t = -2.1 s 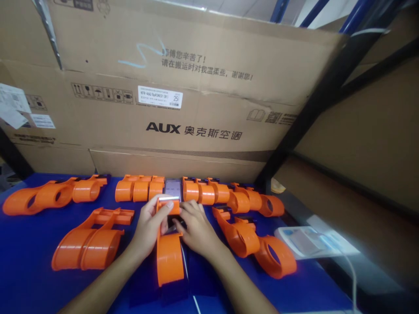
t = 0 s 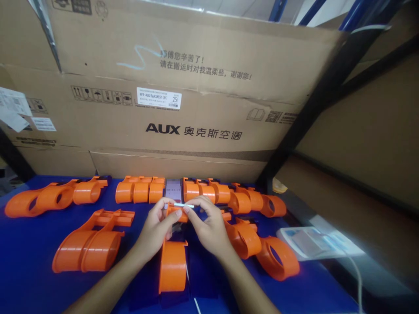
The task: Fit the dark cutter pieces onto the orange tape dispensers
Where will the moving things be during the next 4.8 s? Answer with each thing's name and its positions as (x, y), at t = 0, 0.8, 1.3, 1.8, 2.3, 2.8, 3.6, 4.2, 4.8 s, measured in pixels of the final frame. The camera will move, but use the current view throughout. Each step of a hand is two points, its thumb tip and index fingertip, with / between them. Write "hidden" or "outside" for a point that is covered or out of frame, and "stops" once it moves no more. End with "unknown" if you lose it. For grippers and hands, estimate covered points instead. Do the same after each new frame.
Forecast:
orange tape dispenser: (173, 255) (165, 254) (165, 237) (169, 229) (161, 213) (104, 183) (109, 193) stops
orange tape dispenser: (88, 191) (88, 191) (88, 191) (88, 191) (88, 191) (88, 191) (89, 192) (133, 202) (182, 238)
black cutter piece: hidden hidden hidden hidden hidden hidden hidden (150, 168) (178, 193)
left hand: (179, 208)/(176, 205) (173, 205)/(171, 204) (157, 193)/(158, 200) unknown
right hand: (186, 205)/(185, 206) (179, 222)/(176, 223) (181, 226)/(175, 212) (167, 265)/(175, 205) (175, 236)/(183, 193) (188, 212)/(188, 189) (190, 210)/(185, 196) (187, 210)/(181, 199) (186, 205)/(186, 193)

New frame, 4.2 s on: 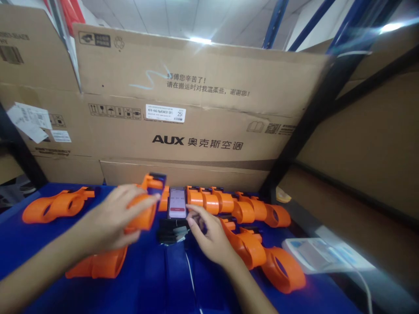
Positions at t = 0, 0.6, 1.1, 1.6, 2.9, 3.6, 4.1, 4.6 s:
orange tape dispenser: (142, 209) (188, 244) (184, 245) (183, 250) (166, 247) (172, 253) (181, 257) (180, 265)
black cutter piece: (157, 177) (183, 201) (183, 204) (182, 207) (172, 201) (178, 206) (179, 211) (178, 217)
left hand: (134, 219)/(156, 196) (187, 245)/(188, 205) (179, 211)/(177, 194) (179, 213)/(174, 195) (166, 205)/(164, 205) (176, 209)/(177, 204) (183, 216)/(181, 211) (185, 217)/(185, 216)
right hand: (191, 219)/(186, 208) (191, 213)/(191, 202) (190, 216)/(183, 212) (191, 222)/(188, 228) (208, 230)/(207, 230) (206, 223)/(205, 232) (189, 223)/(187, 206) (189, 226)/(184, 213)

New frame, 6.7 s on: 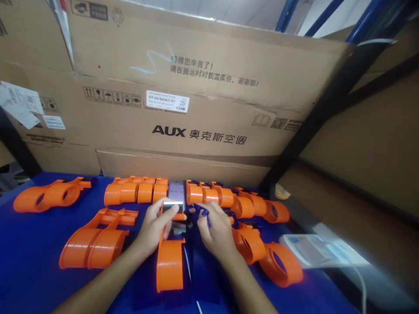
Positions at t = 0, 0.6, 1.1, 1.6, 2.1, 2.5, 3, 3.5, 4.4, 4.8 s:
thin metal blade: hidden hidden hidden hidden hidden (174, 202) (174, 202) (177, 205) (184, 208) (189, 205)
black cutter piece: (173, 206) (174, 208) (175, 209) (174, 208) (183, 206) (189, 212) hidden hidden hidden hidden
left hand: (179, 205)/(179, 207) (180, 208)/(180, 209) (181, 209)/(181, 208) (181, 208)/(180, 208) (171, 198)/(173, 211) (171, 199)/(174, 211) (172, 200)/(174, 211) (177, 203)/(180, 208) (181, 211)/(179, 209) (179, 208)/(176, 205)
right hand: (201, 211)/(192, 206) (187, 220)/(185, 220) (188, 225)/(183, 219) (192, 214)/(188, 211) (191, 212)/(187, 204) (191, 212)/(186, 205) (187, 217)/(178, 213) (191, 210)/(186, 201) (188, 209)/(186, 209) (194, 206)/(192, 205)

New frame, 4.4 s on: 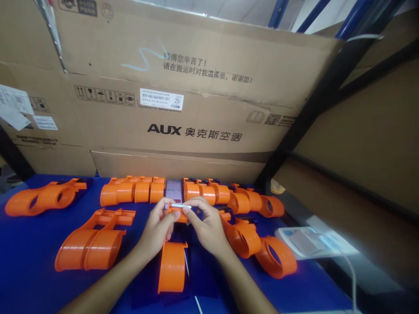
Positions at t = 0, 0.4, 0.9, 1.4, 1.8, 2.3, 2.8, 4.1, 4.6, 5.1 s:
orange tape dispenser: (172, 257) (170, 253) (166, 251) (167, 253) (168, 252) (167, 242) (179, 231) (70, 244) stops
orange tape dispenser: (56, 195) (56, 195) (56, 195) (56, 195) (56, 195) (56, 195) (56, 195) (56, 195) (60, 197) (85, 191)
thin metal blade: (181, 206) (186, 202) (199, 198) (190, 220) (190, 221) hidden hidden hidden hidden hidden
left hand: (178, 209)/(176, 207) (175, 205)/(173, 203) (169, 203)/(167, 203) (170, 203)/(169, 204) (172, 203)/(170, 204) (161, 195)/(161, 195) (193, 277)/(190, 214) (95, 218)/(107, 190) (60, 200)/(68, 184) (89, 196)/(91, 178)
right hand: (185, 207)/(183, 207) (190, 203)/(188, 202) (206, 195)/(202, 196) (194, 213)/(191, 218) (194, 208)/(188, 210) (180, 233)/(171, 224) (189, 216)/(184, 207) (192, 213)/(185, 209) stops

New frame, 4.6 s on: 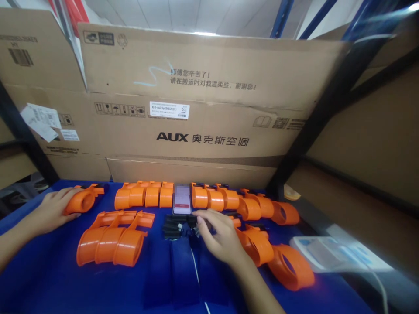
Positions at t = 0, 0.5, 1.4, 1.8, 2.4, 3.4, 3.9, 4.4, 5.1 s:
orange tape dispenser: (81, 201) (102, 196) (192, 240) (208, 227) (192, 248) hidden hidden (173, 243) (191, 254)
black cutter piece: hidden hidden (189, 197) (205, 187) (190, 202) hidden hidden (181, 197) (190, 208)
left hand: (81, 204)/(88, 189) (105, 200)/(107, 183) (175, 252)/(198, 243) (191, 215)/(192, 186) (187, 204)/(186, 194) unknown
right hand: (200, 218)/(193, 215) (201, 217)/(193, 215) (198, 211)/(197, 194) (208, 201)/(203, 196) (197, 214)/(193, 220) (205, 214)/(200, 215) (211, 223)/(212, 229) (210, 212)/(209, 214) (200, 217)/(197, 211)

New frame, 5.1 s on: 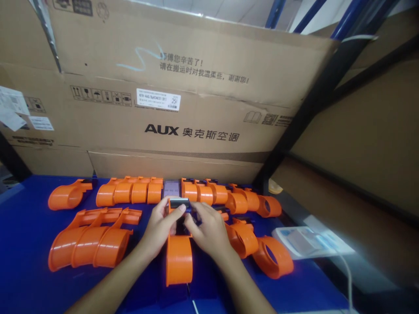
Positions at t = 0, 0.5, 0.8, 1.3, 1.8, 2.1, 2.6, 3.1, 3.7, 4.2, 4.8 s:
orange tape dispenser: (179, 251) (176, 253) (172, 245) (176, 245) (175, 246) (174, 249) (177, 252) (170, 250) (171, 250) (177, 251) (168, 239)
small blue clip: (189, 209) (189, 211) hidden hidden hidden (184, 207) (189, 211) (199, 205) (198, 214) hidden hidden
left hand: (185, 205)/(181, 205) (184, 205)/(180, 205) (177, 200)/(176, 202) (180, 201)/(179, 200) (179, 201)/(178, 202) (180, 202)/(178, 205) (182, 206)/(181, 204) (177, 201)/(173, 203) (176, 201)/(173, 204) (180, 201)/(179, 202) (164, 190)/(167, 199)
right hand: (189, 212)/(186, 206) (188, 213)/(184, 208) (187, 212)/(181, 199) (189, 213)/(184, 196) (188, 214)/(183, 195) (186, 213)/(183, 200) (190, 213)/(183, 202) (197, 203)/(193, 203) (195, 211)/(191, 213) (188, 211)/(181, 197) (187, 210)/(183, 202)

